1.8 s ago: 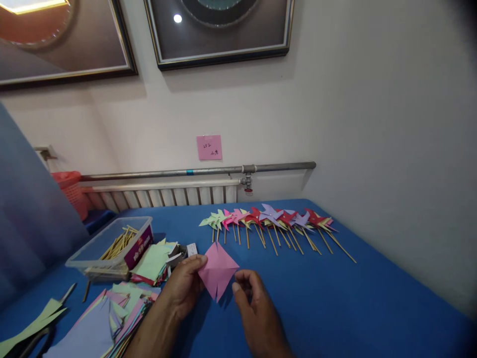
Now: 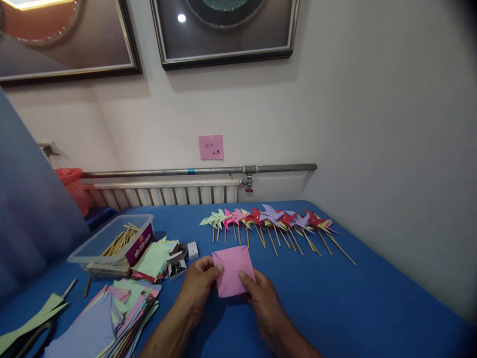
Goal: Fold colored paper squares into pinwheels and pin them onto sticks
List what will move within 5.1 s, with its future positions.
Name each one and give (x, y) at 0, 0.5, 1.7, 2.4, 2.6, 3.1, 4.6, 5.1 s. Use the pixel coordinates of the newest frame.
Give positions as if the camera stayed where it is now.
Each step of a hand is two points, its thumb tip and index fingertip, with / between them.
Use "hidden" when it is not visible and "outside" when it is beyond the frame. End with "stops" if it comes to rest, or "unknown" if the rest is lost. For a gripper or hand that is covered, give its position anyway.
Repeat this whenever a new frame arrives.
pink paper square with slits: (233, 271) (237, 278) (230, 277) (227, 288) (227, 292) (234, 291) (234, 279) (235, 279)
left hand: (227, 264)/(221, 267) (232, 270)/(225, 272) (227, 262)/(221, 267) (221, 261)/(213, 265) (221, 264)/(216, 268) (220, 271)/(227, 274) (225, 262)/(221, 259) (235, 271)/(228, 265)
right hand: (237, 267)/(231, 268) (240, 262)/(236, 262) (235, 270)/(229, 267) (229, 278)/(220, 279) (227, 280)/(222, 283) (227, 280)/(229, 287) (236, 270)/(232, 271) (234, 271)/(231, 270)

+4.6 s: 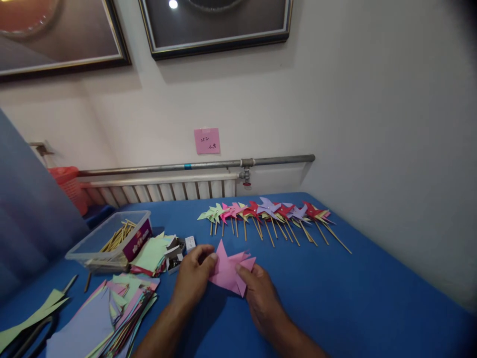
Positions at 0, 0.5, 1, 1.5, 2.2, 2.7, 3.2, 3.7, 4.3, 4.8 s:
pink paper square with slits: (230, 271) (231, 270) (229, 276) (226, 279) (229, 266) (228, 265) (227, 268) (229, 269) (228, 279) (231, 278)
left hand: (221, 255)/(218, 252) (231, 263)/(224, 257) (230, 269)/(222, 259) (229, 282)/(232, 269) (222, 254)/(220, 251) (235, 269)/(229, 252) (232, 267)/(229, 255) (234, 269)/(229, 258) (219, 257)/(219, 261) (217, 257)/(221, 263)
right hand: (232, 261)/(228, 263) (230, 263)/(227, 262) (227, 266)/(225, 264) (235, 280)/(224, 258) (233, 263)/(235, 251) (231, 261)/(235, 254) (230, 265)/(234, 257) (230, 267)/(234, 272) (228, 271)/(231, 275) (228, 270)/(231, 275)

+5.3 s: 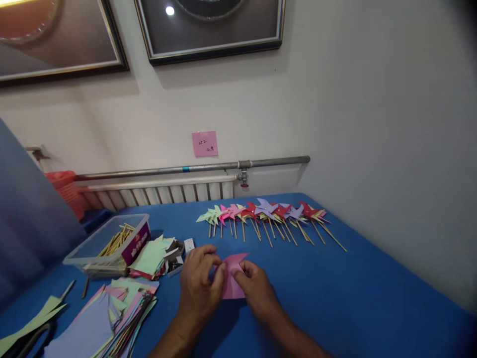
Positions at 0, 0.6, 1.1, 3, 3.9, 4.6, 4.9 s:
pink paper square with slits: (233, 275) (236, 274) (237, 273) (234, 269) (226, 277) (226, 281) (226, 274)
left hand: (217, 260)/(221, 265) (223, 264)/(231, 269) (223, 266)/(232, 270) (226, 267)/(234, 271) (226, 271)/(220, 259) (230, 278)/(222, 264) (228, 274)/(223, 262)
right hand: (230, 268)/(240, 277) (231, 266)/(237, 275) (229, 266)/(237, 276) (229, 263)/(230, 272) (224, 269)/(231, 279) (221, 274)/(223, 276) unknown

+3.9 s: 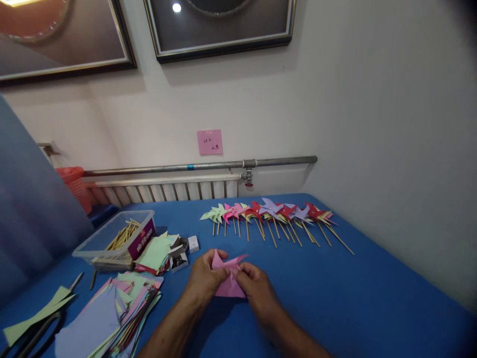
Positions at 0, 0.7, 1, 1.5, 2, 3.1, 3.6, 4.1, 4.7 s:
pink paper square with slits: (230, 275) (230, 279) (230, 272) (226, 274) (228, 282) (232, 272) (235, 270) (238, 268) (240, 265)
left hand: (230, 269)/(223, 257) (234, 276)/(226, 262) (232, 272)/(227, 260) (229, 271)/(224, 262) (230, 285)/(232, 273) (222, 255)/(223, 261) (220, 255)/(228, 258) (226, 260)/(234, 264) (228, 265)/(238, 268)

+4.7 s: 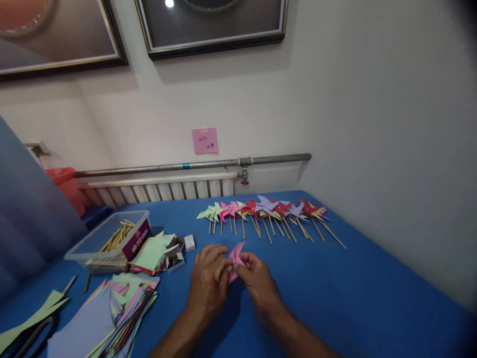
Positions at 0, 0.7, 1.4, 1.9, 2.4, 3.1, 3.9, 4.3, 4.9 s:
pink paper square with slits: (236, 263) (235, 264) (225, 276) (224, 275) (224, 272) (226, 271) stops
left hand: (224, 263)/(234, 266) (222, 264)/(234, 265) (228, 265)/(221, 248) (225, 254)/(217, 249) (228, 263)/(219, 252) (229, 261)/(221, 252) (226, 252)/(221, 256) (236, 265)/(226, 259) (228, 269)/(223, 259)

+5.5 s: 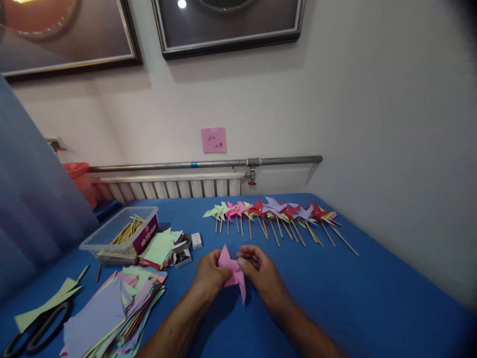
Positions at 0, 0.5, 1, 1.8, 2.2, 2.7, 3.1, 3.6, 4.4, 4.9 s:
pink paper square with slits: (234, 271) (235, 276) (236, 278) (236, 261) (234, 264) (233, 264) (233, 266) (235, 264) (240, 265) (242, 261)
left hand: (234, 273)/(231, 262) (234, 279)/(236, 266) (236, 282)/(240, 266) (244, 264)/(239, 258) (242, 265)/(238, 261) (236, 265)/(234, 263) (241, 265)/(235, 264) (223, 241)/(224, 255) (229, 253)/(231, 258) (233, 262)/(241, 266)
right hand: (234, 259)/(239, 251) (236, 275)/(231, 262) (239, 281)/(229, 262) (238, 260)/(242, 254) (234, 264)/(238, 258) (231, 265)/(236, 261) (234, 263)/(238, 268) (237, 262)/(240, 269) (239, 263)/(243, 271) (238, 263)/(246, 273)

